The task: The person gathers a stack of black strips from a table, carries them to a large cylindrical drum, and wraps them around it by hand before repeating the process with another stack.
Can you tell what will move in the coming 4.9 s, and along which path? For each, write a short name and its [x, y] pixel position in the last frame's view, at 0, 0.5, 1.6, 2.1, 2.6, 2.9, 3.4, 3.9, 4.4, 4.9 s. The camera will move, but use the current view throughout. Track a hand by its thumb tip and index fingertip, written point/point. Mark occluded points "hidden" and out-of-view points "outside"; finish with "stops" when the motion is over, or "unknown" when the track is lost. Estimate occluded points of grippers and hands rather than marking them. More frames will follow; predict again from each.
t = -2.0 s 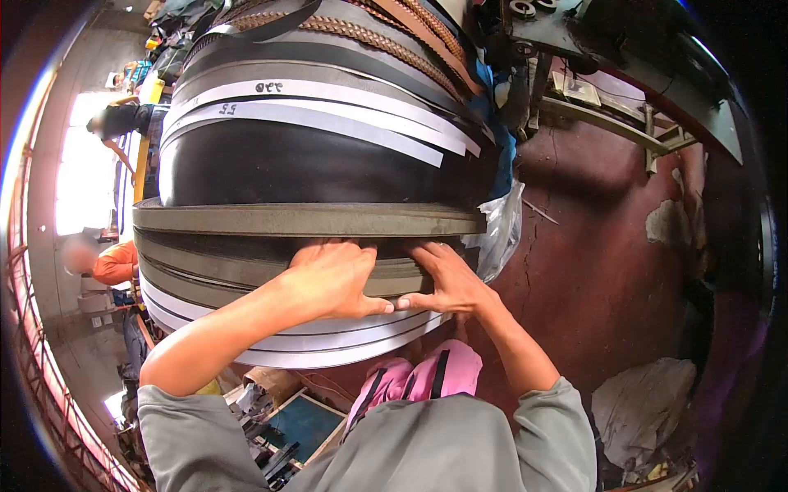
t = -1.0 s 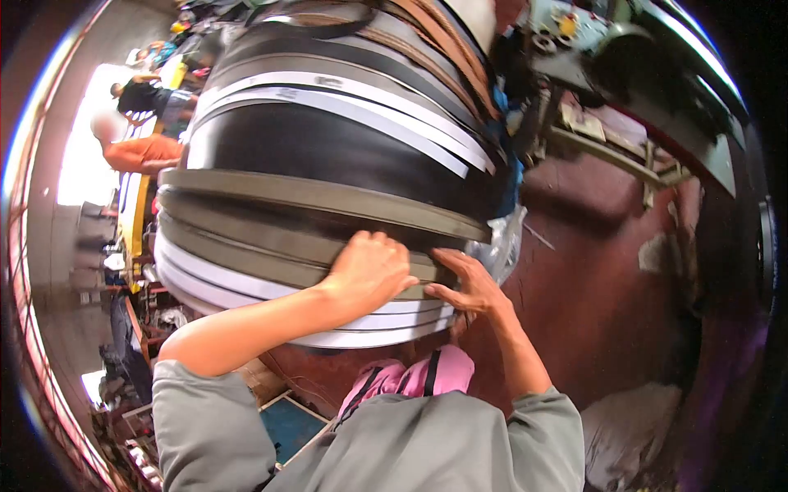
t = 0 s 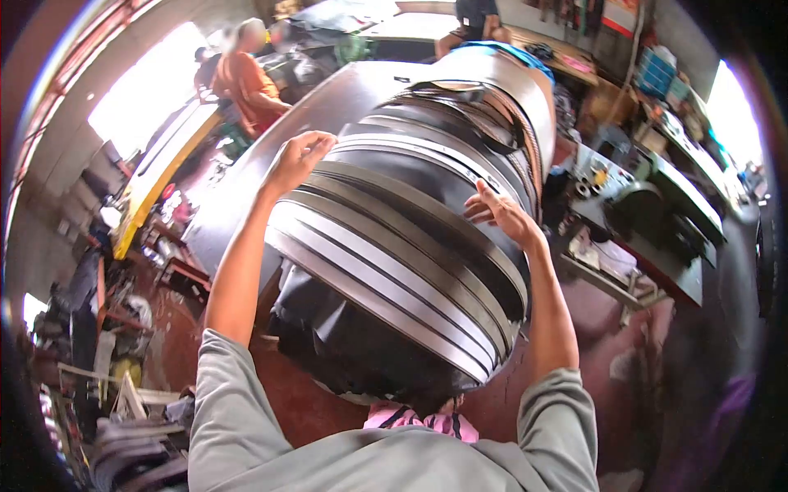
bundle of olive-grey strips: [412, 203] [439, 219] [443, 243] [444, 256] [455, 275] [452, 287] [441, 296] [436, 300] [413, 298] [429, 296]
left hand: [331, 144]/[336, 145] [383, 167]/[372, 170] [475, 230]/[433, 223] [474, 246]/[436, 235] [499, 294]/[469, 257] [510, 291]/[467, 259] [507, 299]/[471, 263] [507, 299]/[472, 264] [507, 298]/[473, 265] [509, 314]/[492, 274]
right hand: [477, 186]/[468, 205] [504, 248]/[499, 257] [497, 244]/[481, 264] [511, 266]/[489, 270] [513, 259]/[482, 276] [510, 282]/[494, 297] [504, 300]/[492, 309] [504, 308]/[489, 313] [484, 328]/[483, 324] [506, 307]/[500, 296]

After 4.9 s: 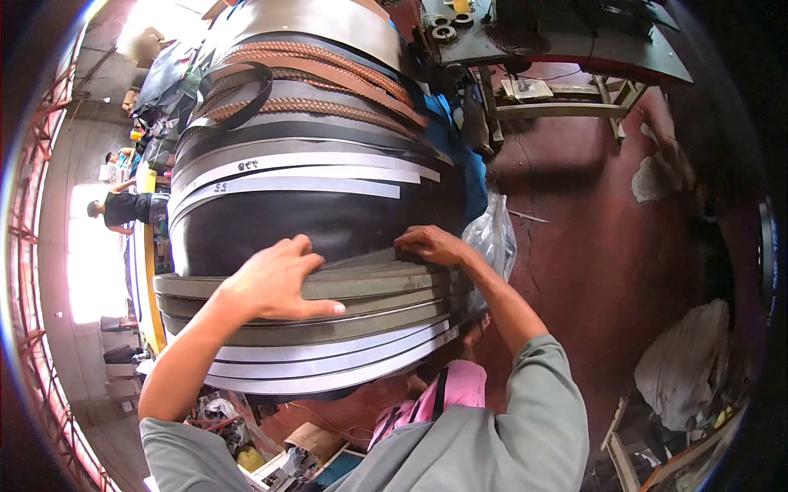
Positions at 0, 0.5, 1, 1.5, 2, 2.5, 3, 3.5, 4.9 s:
bundle of olive-grey strips: [335, 284] [341, 282] [303, 274] [244, 226] [215, 209] [215, 209] [215, 209] [220, 232] [219, 214]
left hand: [338, 317]/[314, 265] [346, 308]/[321, 267] [291, 271]/[277, 240] [139, 264]/[166, 262] [120, 330]/[125, 305] [211, 406]/[214, 401] [166, 280]/[168, 263] [176, 282]/[181, 267] [161, 293]/[162, 272]
right hand: [408, 251]/[395, 242] [412, 260]/[397, 259] [381, 262]/[377, 244] [201, 279]/[233, 254] [191, 233]/[227, 247] [149, 304]/[160, 259] [158, 302]/[157, 269] [160, 283]/[165, 265] [166, 296]/[164, 262]

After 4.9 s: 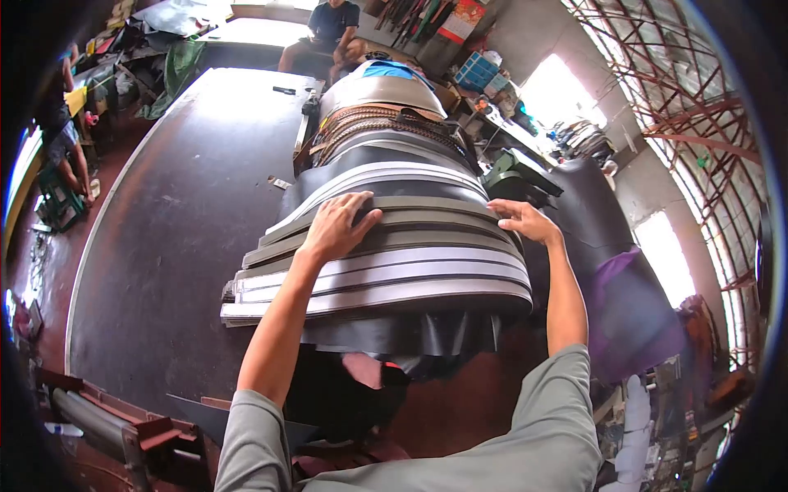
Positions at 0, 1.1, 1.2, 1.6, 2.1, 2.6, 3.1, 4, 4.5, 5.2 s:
bundle of olive-grey strips: [412, 202] [434, 202] [435, 202] [435, 202] [449, 179] [443, 203] [409, 266] [380, 258] [404, 264] [405, 261]
left hand: [375, 214]/[365, 194] [448, 205]/[430, 180] [468, 213]/[449, 190] [475, 217]/[450, 198] [480, 198]/[459, 185] [402, 189]/[386, 164] [331, 305]/[312, 285] [339, 315]/[339, 292] [352, 317]/[341, 285] [430, 296]/[424, 268]
right hand: [498, 224]/[486, 203] [510, 235]/[504, 218] [509, 238]/[504, 222] [511, 236]/[508, 222] [533, 224]/[529, 202] [560, 266]/[557, 249] [549, 303]/[543, 290] [536, 308]/[532, 295] [530, 314]/[530, 296] [534, 298]/[526, 281]

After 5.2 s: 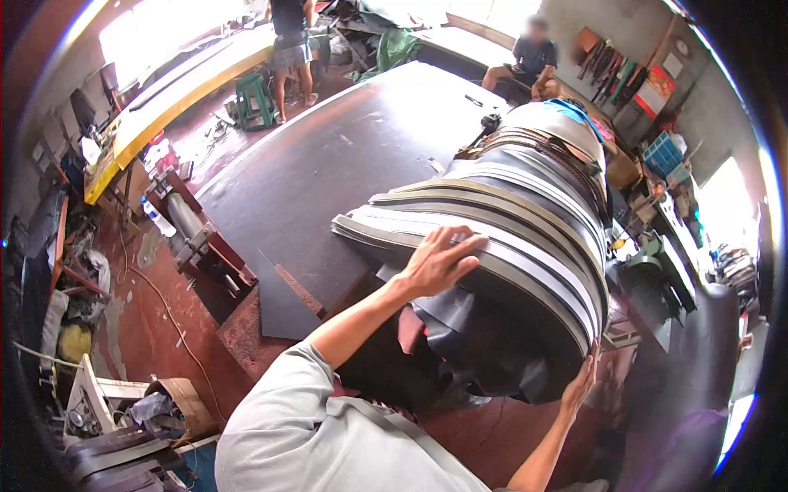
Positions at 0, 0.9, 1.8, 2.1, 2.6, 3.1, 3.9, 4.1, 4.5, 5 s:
bundle of olive-grey strips: [502, 268] [542, 311] [471, 259] stops
left hand: [476, 261]/[484, 237] [534, 299]/[544, 258] [554, 222]/[531, 200] [534, 180]/[520, 184] [489, 175]/[475, 181] [454, 172]/[438, 187] [432, 185]/[436, 196] [428, 186]/[428, 201] [426, 195]/[418, 213] [415, 187]/[401, 208]
right hand: [592, 357]/[595, 340] [582, 380]/[600, 365] [600, 310]/[594, 303] [602, 308]/[596, 297] [608, 307]/[592, 312] [626, 269]/[613, 270] [490, 184]/[511, 208] stops

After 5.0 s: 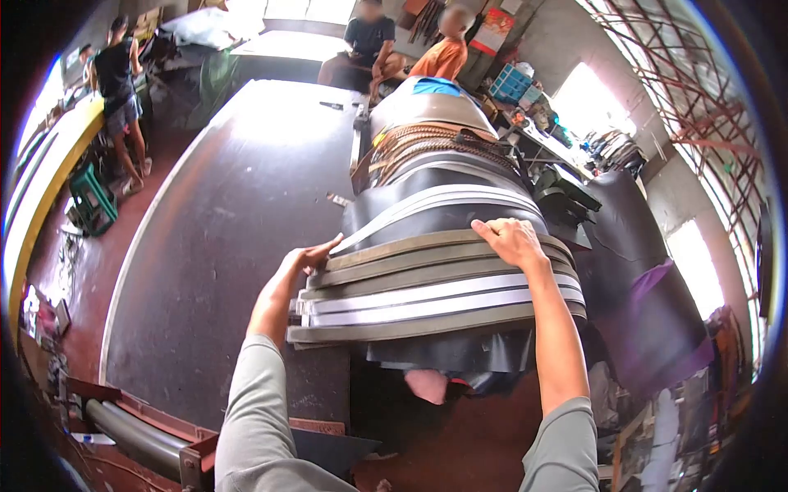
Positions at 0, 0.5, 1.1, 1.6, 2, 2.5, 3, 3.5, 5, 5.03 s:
left hand: [338, 240]/[327, 268] [325, 234]/[323, 273] [339, 331]/[343, 310] outside outside unknown
right hand: [474, 224]/[486, 235] [475, 224]/[488, 231] [494, 435]/[472, 431] outside/[397, 489] outside outside [105, 466]/[111, 467] [67, 370]/[70, 372] [40, 192]/[41, 194] [37, 191]/[38, 193]

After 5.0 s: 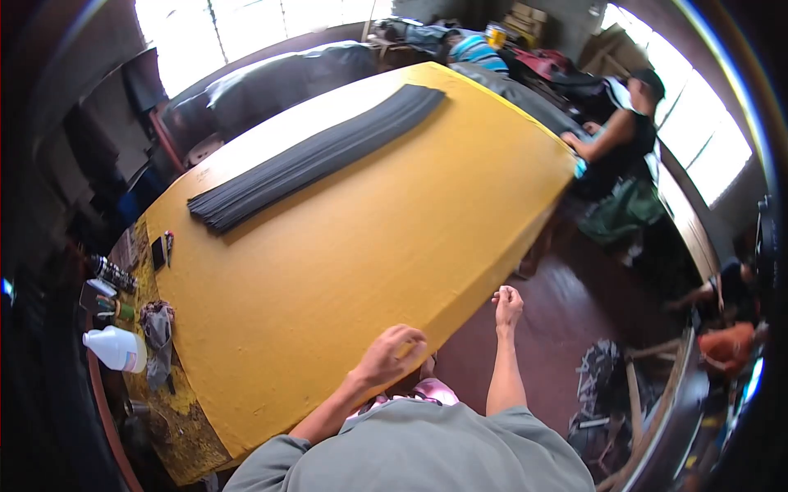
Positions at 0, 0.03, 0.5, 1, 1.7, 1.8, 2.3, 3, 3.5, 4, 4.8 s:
bundle of black strips: [330, 160] [330, 160] [330, 160] [329, 161] [353, 189] [363, 198] [415, 231] [380, 217] [390, 195] [398, 184] [390, 197]
left hand: [415, 352]/[415, 346] [400, 338]/[399, 332] [345, 284]/[337, 283] [347, 287]/[338, 285] [349, 286]/[335, 284] [357, 266]/[331, 256] [398, 273]/[380, 243] [330, 364]/[294, 344] [408, 219]/[373, 200] [421, 190]/[388, 171] [396, 243]/[355, 226]
right hand: [499, 290]/[495, 290] [491, 281]/[488, 281] [344, 206]/[345, 188] [322, 186]/[317, 161] [355, 209]/[342, 186] [366, 218]/[352, 194] [416, 261]/[396, 233] [419, 192]/[395, 169] [442, 153]/[435, 127] [433, 159]/[418, 133] [425, 179]/[402, 167]

